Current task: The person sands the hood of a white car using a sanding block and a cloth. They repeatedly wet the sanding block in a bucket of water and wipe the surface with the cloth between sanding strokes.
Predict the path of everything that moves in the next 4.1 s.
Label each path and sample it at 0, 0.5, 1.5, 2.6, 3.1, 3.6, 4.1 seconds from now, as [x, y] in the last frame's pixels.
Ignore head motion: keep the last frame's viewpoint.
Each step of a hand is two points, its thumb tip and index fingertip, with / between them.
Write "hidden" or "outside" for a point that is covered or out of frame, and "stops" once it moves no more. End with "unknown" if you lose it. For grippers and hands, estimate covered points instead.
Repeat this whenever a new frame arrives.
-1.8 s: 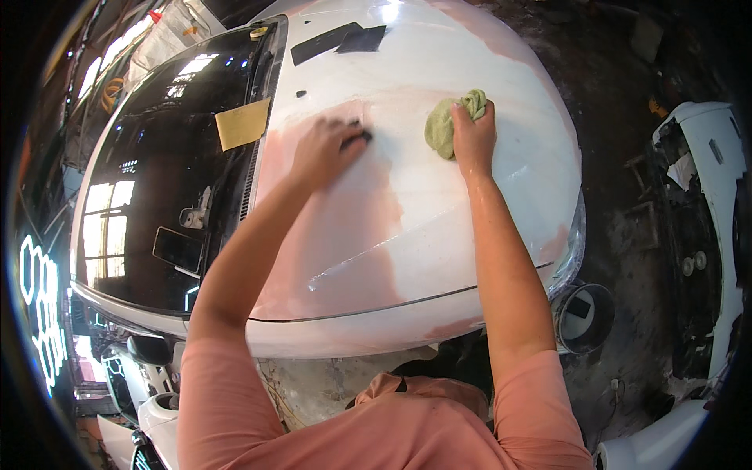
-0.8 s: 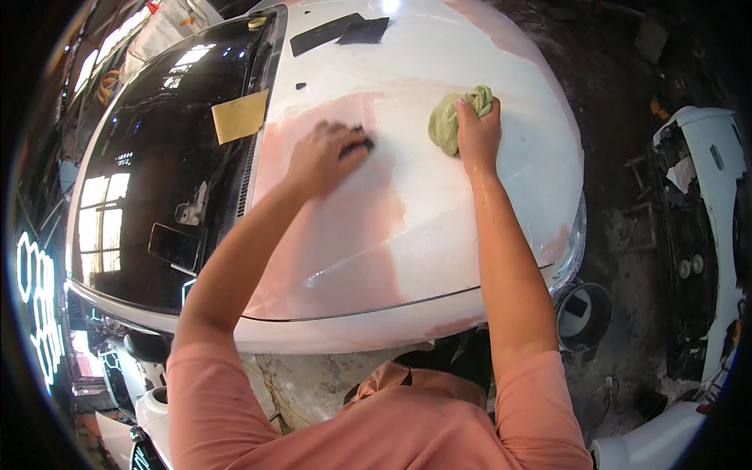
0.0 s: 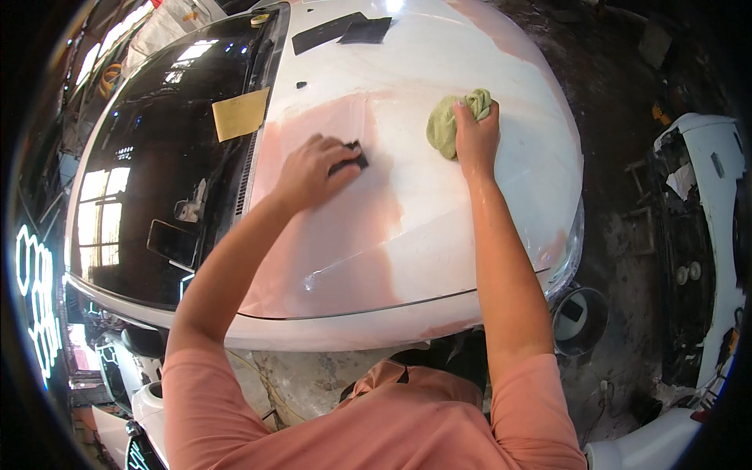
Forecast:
black sanding block wrapped in sandpaper: [347, 160] [343, 130] [302, 206] [241, 189] [246, 183] [235, 179] [246, 182]
green cloth: [452, 122] [441, 124] [450, 125] hidden [353, 201] [415, 174] [415, 174]
left hand: [353, 161]/[351, 145] [356, 144]/[353, 128] [314, 176]/[315, 159] [221, 154]/[233, 140] [222, 151]/[236, 141] [212, 150]/[226, 140] [224, 150]/[238, 138]
right hand: [460, 104]/[472, 101] [454, 103]/[467, 99] [458, 102]/[480, 94] [303, 111]/[310, 98] [387, 207]/[385, 191] [330, 194]/[329, 153] [293, 149]/[296, 114]

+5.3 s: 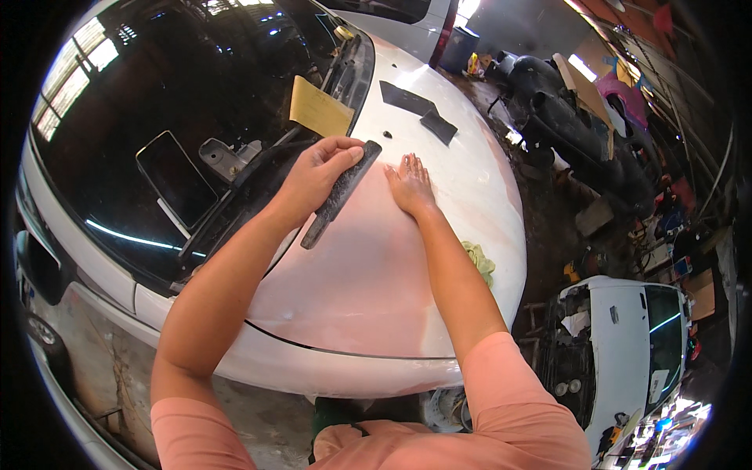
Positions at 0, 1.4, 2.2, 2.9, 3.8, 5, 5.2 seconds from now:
black sanding block wrapped in sandpaper: [342, 192] [333, 187] [350, 200] [361, 219] [374, 217] [511, 443] [506, 442]
left hand: [357, 149]/[362, 150] [346, 142]/[353, 143] [366, 159]/[371, 161] [375, 182]/[377, 187] [386, 182]/[373, 161] [515, 433]/[511, 414] [495, 437]/[505, 416]
right hand: [386, 167]/[407, 155] [340, 191]/[364, 168] [336, 222]/[363, 196] [399, 181]/[423, 175] [391, 295]/[418, 276] [513, 450]/[509, 439] [511, 451]/[508, 442]

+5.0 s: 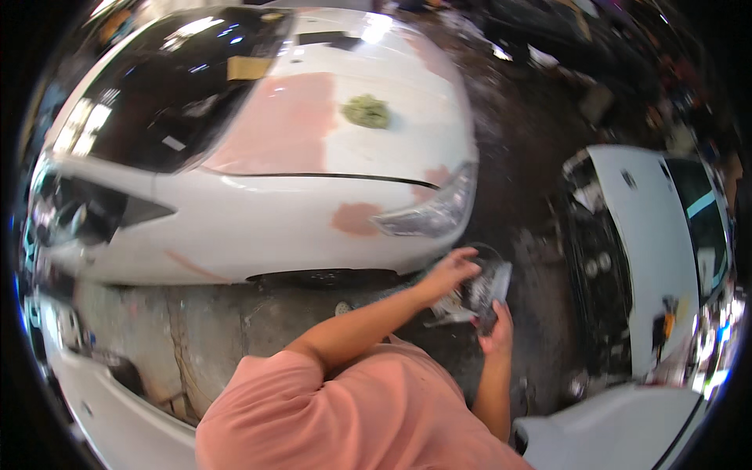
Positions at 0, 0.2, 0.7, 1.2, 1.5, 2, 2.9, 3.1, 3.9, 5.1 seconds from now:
black sanding block wrapped in sandpaper: [490, 294] [479, 289] [485, 312] [550, 282] [592, 288] [612, 269] [500, 125] [468, 100] [283, 94] [271, 84]
green cloth: [367, 112] [367, 112] [367, 112] [367, 112] [367, 112] [367, 112] [367, 112] [367, 112] [306, 95] [282, 124]
left hand: [475, 269]/[474, 252] [456, 278]/[464, 254] [475, 290]/[493, 286] [533, 271]/[535, 275] [579, 282]/[581, 285] [609, 268]/[608, 269] [499, 126]/[485, 124] [453, 126]/[429, 131] [308, 100]/[297, 101] [295, 134]/[267, 126]
right hand: [493, 302]/[488, 290] [492, 304]/[488, 294] [507, 315]/[489, 316] [550, 304]/[558, 298] [585, 302]/[595, 293] [606, 286]/[615, 275] [513, 131]/[505, 109] [474, 108]/[464, 93] [293, 98]/[284, 93] [281, 90]/[269, 85]

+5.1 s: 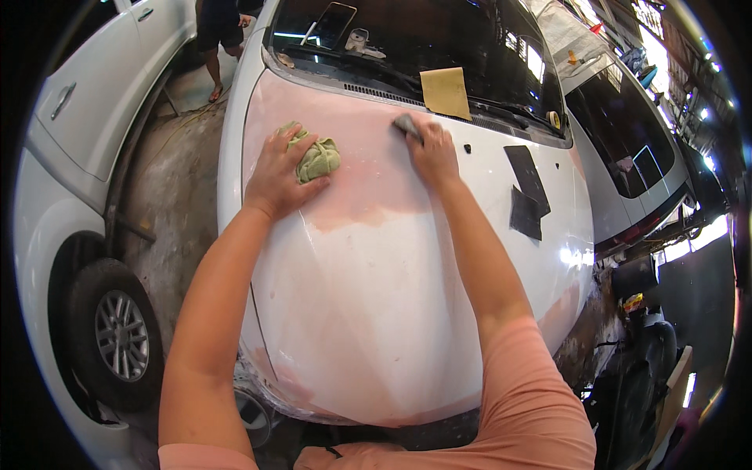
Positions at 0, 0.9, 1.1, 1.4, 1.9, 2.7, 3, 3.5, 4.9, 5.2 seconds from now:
black sanding block wrapped in sandpaper: [410, 128] [390, 140] [379, 177] [378, 187] [396, 182] [379, 201] [480, 258] [534, 355] [471, 266] [471, 266]
green cloth: [313, 156] [301, 158] [294, 158] [288, 160] [295, 158] [290, 157] [314, 140] [484, 316] [405, 269] [405, 269]
left hand: [317, 182]/[311, 137] [312, 181]/[302, 138] [302, 182]/[293, 137] [299, 182]/[288, 139] [301, 181]/[291, 138] [302, 175]/[293, 133] [325, 152]/[317, 127] [482, 335]/[496, 319] [227, 437]/[219, 437] [232, 419]/[240, 420]
right hand: [404, 145]/[409, 126] [390, 156]/[397, 138] [383, 182]/[386, 160] [385, 191]/[386, 170] [399, 188]/[400, 165] [395, 212]/[391, 188] [477, 270]/[488, 252] [532, 360]/[539, 351] [455, 423]/[473, 408] outside

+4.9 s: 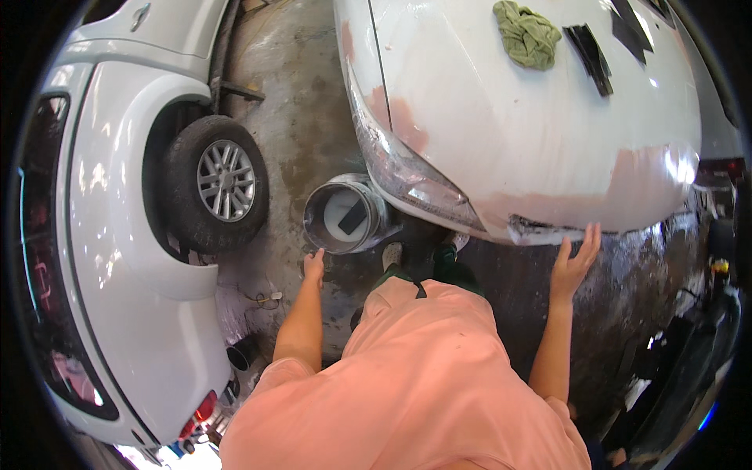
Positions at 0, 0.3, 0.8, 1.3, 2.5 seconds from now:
metal water bucket: [344, 216] [343, 215] [344, 231] [388, 271] [608, 338]
left hand: [322, 247]/[313, 253] [333, 227]/[341, 234] [310, 203]/[306, 207] [338, 214]/[334, 224] [583, 305]/[574, 303]
right hand: [569, 237]/[590, 223] [503, 343]/[519, 334] [462, 371]/[474, 370] [481, 365]/[488, 362] [529, 416]/[525, 418]

